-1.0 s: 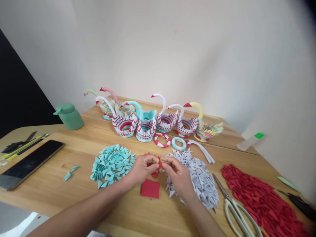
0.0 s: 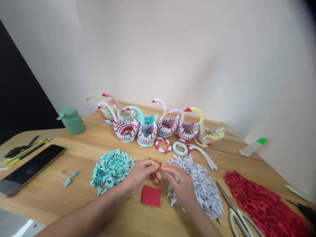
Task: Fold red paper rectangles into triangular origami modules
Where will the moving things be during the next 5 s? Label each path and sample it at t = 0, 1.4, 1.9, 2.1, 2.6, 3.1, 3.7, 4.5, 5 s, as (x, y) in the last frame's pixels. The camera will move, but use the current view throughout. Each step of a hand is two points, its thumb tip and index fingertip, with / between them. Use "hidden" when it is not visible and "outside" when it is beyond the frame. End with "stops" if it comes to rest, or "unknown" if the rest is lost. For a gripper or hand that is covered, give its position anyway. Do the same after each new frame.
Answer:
white-handled scissors: (236, 213) (236, 213) (236, 213) (236, 213) (236, 213) (236, 213) (237, 216) (188, 216) (181, 213)
left hand: (161, 165)/(161, 173) (162, 170)/(164, 175) (161, 170)/(164, 173) (159, 168)/(162, 170) (161, 165)/(164, 167) (160, 167)/(161, 168) stops
right hand: (166, 171)/(161, 170) (165, 171)/(163, 172) (167, 171)/(164, 174) (169, 170)/(164, 168) (170, 171)/(166, 172) (166, 172)/(163, 168) (247, 226)/(242, 220) (187, 217)/(181, 199) (184, 216)/(176, 200)

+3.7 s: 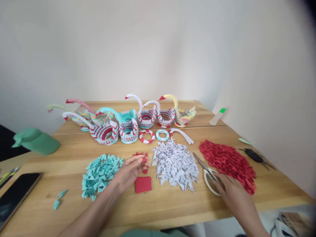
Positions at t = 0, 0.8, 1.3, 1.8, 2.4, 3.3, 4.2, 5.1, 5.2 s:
white-handled scissors: (208, 172) (172, 188) (166, 188) (165, 187) (166, 188) (164, 186) stops
right hand: (214, 177)/(211, 174) (171, 190)/(166, 178) (169, 190)/(162, 181) (169, 188)/(163, 178) (168, 188)/(161, 180) stops

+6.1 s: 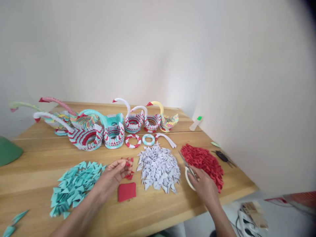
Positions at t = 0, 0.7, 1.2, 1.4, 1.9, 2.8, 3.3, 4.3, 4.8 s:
small folded red paper module: (127, 163) (133, 172) (134, 172) (132, 167) (134, 170) (134, 170) (134, 170) (134, 171) (124, 161)
left hand: (126, 163)/(127, 163) (133, 172)/(131, 173) (134, 172)/(134, 175) (131, 167)/(130, 171) (133, 172)/(132, 173) (133, 172)/(133, 174) (134, 172)/(132, 174) (133, 172)/(132, 176) (123, 160)/(124, 162)
right hand: (190, 172)/(189, 167) (137, 173)/(132, 172) (139, 169)/(137, 173) (142, 167)/(138, 166) (137, 170)/(134, 173) (138, 170)/(134, 174) (139, 170)/(135, 173) (137, 171)/(136, 176) (136, 209)/(129, 212)

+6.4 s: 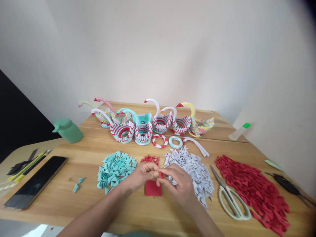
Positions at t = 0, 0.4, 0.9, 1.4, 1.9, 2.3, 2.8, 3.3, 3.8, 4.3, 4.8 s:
small folded red paper module: (160, 174) (159, 175) (152, 161) hidden hidden hidden hidden hidden hidden hidden hidden
red paper rectangle: (153, 188) (153, 188) (153, 188) (153, 188) (154, 188) (154, 187) (162, 171) (163, 172) (162, 165) stops
left hand: (160, 173)/(159, 178) (158, 170)/(158, 175) (153, 159)/(151, 162) (146, 155)/(150, 151) (144, 158)/(151, 154) (156, 163)/(160, 162) (157, 167)/(157, 172) (161, 166)/(158, 171) (159, 163)/(160, 170) (161, 167)/(161, 166) (162, 167)/(161, 170)
right hand: (161, 176)/(157, 171) (162, 175)/(155, 170) (164, 178)/(160, 166) (165, 225)/(164, 230) (157, 191)/(155, 194) (161, 187)/(158, 190) (180, 186)/(177, 177) (177, 178)/(173, 168) (168, 164)/(168, 167) stops

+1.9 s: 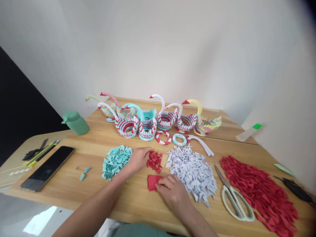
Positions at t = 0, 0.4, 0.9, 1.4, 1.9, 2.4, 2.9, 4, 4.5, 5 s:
red paper rectangle: (156, 182) (156, 181) (165, 166) (167, 167) (166, 160) (165, 159) (164, 160) (164, 161) (163, 160) (166, 161)
left hand: (148, 153)/(154, 149) (159, 158)/(163, 157) (161, 162)/(160, 167) (165, 161)/(161, 165) (163, 158)/(163, 165) (164, 162)/(165, 161) (165, 162)/(164, 165) (165, 163)/(164, 167) (163, 162)/(162, 167) (163, 162)/(161, 166)
right hand: (159, 185)/(157, 187) (163, 181)/(160, 183) (183, 182)/(180, 172) (180, 174)/(176, 164) (172, 160)/(172, 162) (170, 162)/(171, 163) (170, 161)/(172, 163) (169, 161)/(169, 157) (169, 161)/(168, 156) (168, 162)/(167, 156)

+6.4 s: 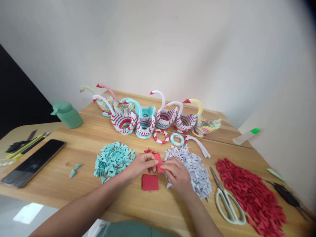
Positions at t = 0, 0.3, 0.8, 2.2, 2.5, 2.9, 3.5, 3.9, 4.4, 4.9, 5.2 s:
red paper rectangle: (159, 163) (161, 163) (163, 165) (163, 167) (163, 169) (163, 167) (162, 167) (162, 161) stops
left hand: (161, 161)/(155, 166) (158, 165)/(157, 172) (161, 166)/(159, 173) (162, 168)/(158, 174) (161, 169)/(158, 175) (161, 169)/(159, 174) (163, 163)/(161, 168) (161, 162)/(160, 160) (162, 161)/(159, 167) (160, 162)/(160, 168) (161, 163)/(161, 169)
right hand: (165, 167)/(160, 167) (165, 165)/(162, 166) (165, 165)/(162, 162) (165, 165)/(164, 167) (166, 164)/(165, 172) (165, 166)/(165, 171) (166, 164)/(162, 165) (167, 164)/(164, 163) (169, 165)/(161, 166) (166, 164)/(163, 165) (166, 163)/(165, 167)

